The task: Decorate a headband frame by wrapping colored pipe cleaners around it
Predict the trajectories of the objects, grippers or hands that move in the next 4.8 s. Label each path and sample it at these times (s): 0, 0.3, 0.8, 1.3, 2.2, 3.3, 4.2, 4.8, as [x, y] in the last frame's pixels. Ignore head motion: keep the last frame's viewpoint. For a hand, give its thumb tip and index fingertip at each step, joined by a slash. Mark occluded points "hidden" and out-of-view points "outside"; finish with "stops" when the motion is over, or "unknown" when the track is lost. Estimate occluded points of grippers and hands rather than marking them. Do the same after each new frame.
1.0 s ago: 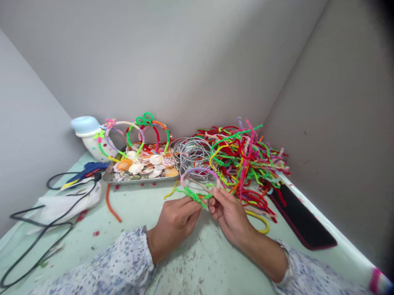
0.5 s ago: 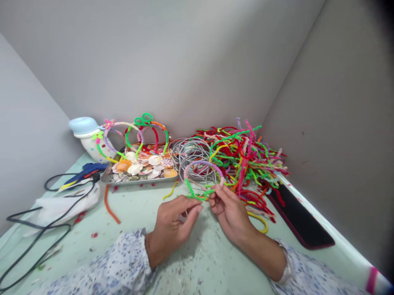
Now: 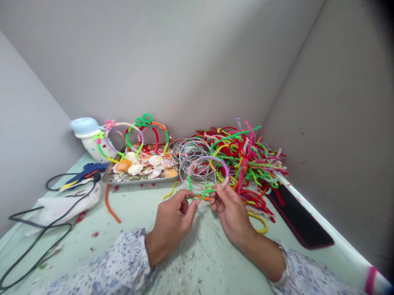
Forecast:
headband wrapped in purple, pink and green: [208, 158] [211, 152] [203, 156] [200, 166] [198, 164] [197, 166] [211, 151] [208, 152]
green pipe cleaner: [204, 195] [207, 195] [201, 207] [202, 202] [203, 200] [204, 202] [205, 193] [198, 193]
left hand: [197, 202]/[195, 200] [203, 204]/[196, 218] [203, 201]/[203, 206] [201, 203]/[203, 209] [201, 205]/[203, 204] [199, 207]/[201, 207] [203, 211]/[205, 213] [199, 197]/[201, 199]
right hand: [217, 185]/[214, 190] [218, 185]/[215, 188] [211, 190]/[207, 194] [211, 190]/[208, 199] [211, 190]/[209, 199] [210, 191]/[209, 201] [217, 186]/[215, 188] [210, 189]/[207, 191]

